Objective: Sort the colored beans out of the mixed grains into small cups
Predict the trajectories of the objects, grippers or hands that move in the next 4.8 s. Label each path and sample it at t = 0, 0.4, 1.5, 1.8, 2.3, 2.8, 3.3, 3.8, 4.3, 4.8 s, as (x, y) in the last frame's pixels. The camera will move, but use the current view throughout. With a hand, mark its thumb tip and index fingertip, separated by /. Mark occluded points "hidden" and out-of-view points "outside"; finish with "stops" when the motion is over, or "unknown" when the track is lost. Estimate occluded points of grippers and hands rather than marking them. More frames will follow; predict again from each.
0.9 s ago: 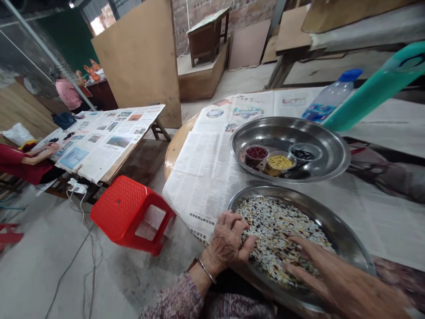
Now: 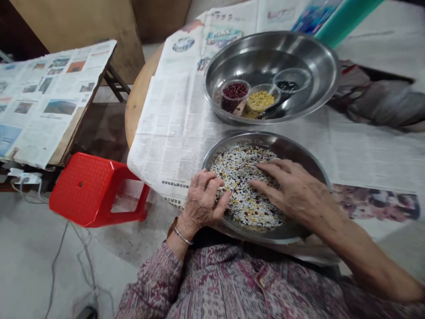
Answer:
left hand: (229, 193)/(226, 186) (223, 191)/(223, 187) (220, 188)/(222, 185) (219, 186)/(222, 184) (220, 187)/(223, 185) (220, 187)/(218, 173) (233, 200)/(237, 181) (230, 174)/(238, 171) (243, 173)/(242, 142) (245, 208)/(250, 190)
right hand: (250, 180)/(254, 166) (238, 189)/(222, 188) (250, 187)/(239, 184) (244, 198)/(236, 200) (245, 175)/(235, 170) (219, 166)/(219, 165) (259, 195)/(260, 179) (250, 169)/(237, 165) (263, 163)/(252, 156) (291, 180)/(277, 174)

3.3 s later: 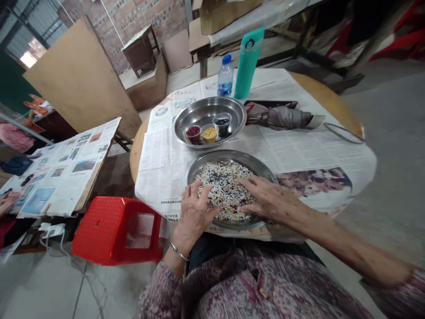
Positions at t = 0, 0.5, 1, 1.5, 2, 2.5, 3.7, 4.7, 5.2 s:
left hand: (219, 205)/(213, 189) (214, 187)/(219, 183) (224, 184)/(214, 162) (230, 210)/(229, 195) (229, 178)/(229, 180) (240, 176)/(242, 175) (236, 182)/(241, 181) (219, 178)/(224, 181) (228, 202)/(230, 196)
right hand: (241, 199)/(236, 185) (226, 180)/(219, 179) (234, 173)/(226, 170) (250, 180)/(240, 178) (261, 184)/(253, 184) stops

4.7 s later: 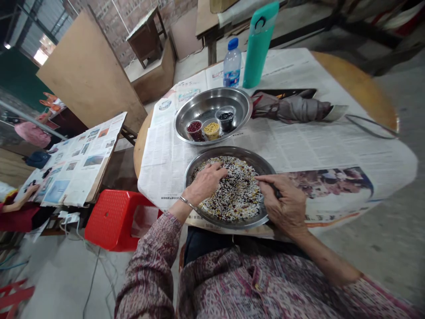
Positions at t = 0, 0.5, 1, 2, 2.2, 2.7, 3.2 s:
left hand: (219, 175)/(225, 178) (227, 200)/(230, 193) (229, 189)/(218, 168) (229, 185)/(232, 180) (236, 188)/(229, 168) (228, 193)/(234, 196) (211, 198)/(215, 200)
right hand: (261, 182)/(253, 180) (261, 182)/(253, 180) (261, 182)/(253, 180) (261, 183)/(254, 181) (261, 183)/(253, 182) (261, 183)/(254, 182) (238, 189)/(234, 183)

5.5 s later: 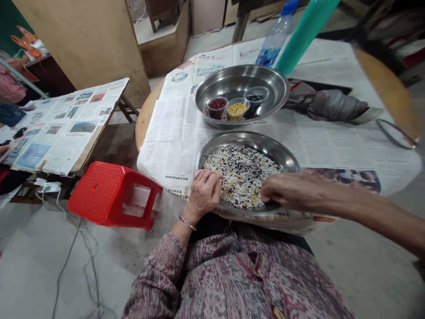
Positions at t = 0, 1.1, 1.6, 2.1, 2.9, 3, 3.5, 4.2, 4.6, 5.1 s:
left hand: (219, 180)/(225, 180) (217, 180)/(218, 169) (217, 179)/(219, 170) stops
right hand: (268, 193)/(267, 203) (213, 188)/(209, 184) (232, 161)/(231, 155) (235, 193)/(228, 197) (240, 165)/(238, 166) (249, 172)/(246, 171) (213, 172)/(208, 173) (230, 190)/(226, 192) (246, 155)/(239, 155) unknown

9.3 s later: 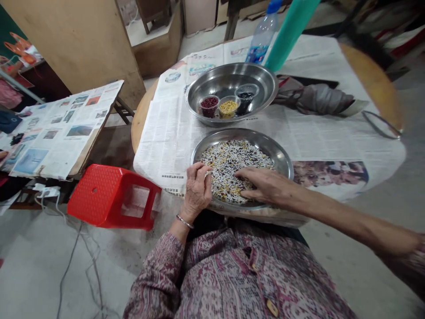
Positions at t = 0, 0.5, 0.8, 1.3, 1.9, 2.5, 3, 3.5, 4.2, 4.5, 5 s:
left hand: (210, 176)/(214, 169) (210, 175)/(214, 170) (210, 176)/(214, 170) (209, 175)/(214, 170) (209, 176)/(214, 171) (209, 175)/(213, 170) (209, 176)/(214, 171) (208, 175)/(213, 171) (206, 174)/(212, 171) (206, 175)/(212, 172) (231, 168)/(229, 151)
right hand: (240, 188)/(234, 181) (221, 152)/(219, 151) (215, 171)/(217, 176) (226, 184)/(219, 188) (209, 181)/(202, 177) (234, 164)/(234, 155) (231, 195)/(226, 199) (219, 168)/(214, 164) (237, 176)/(228, 175) (233, 166)/(218, 165) (247, 162)/(238, 155)

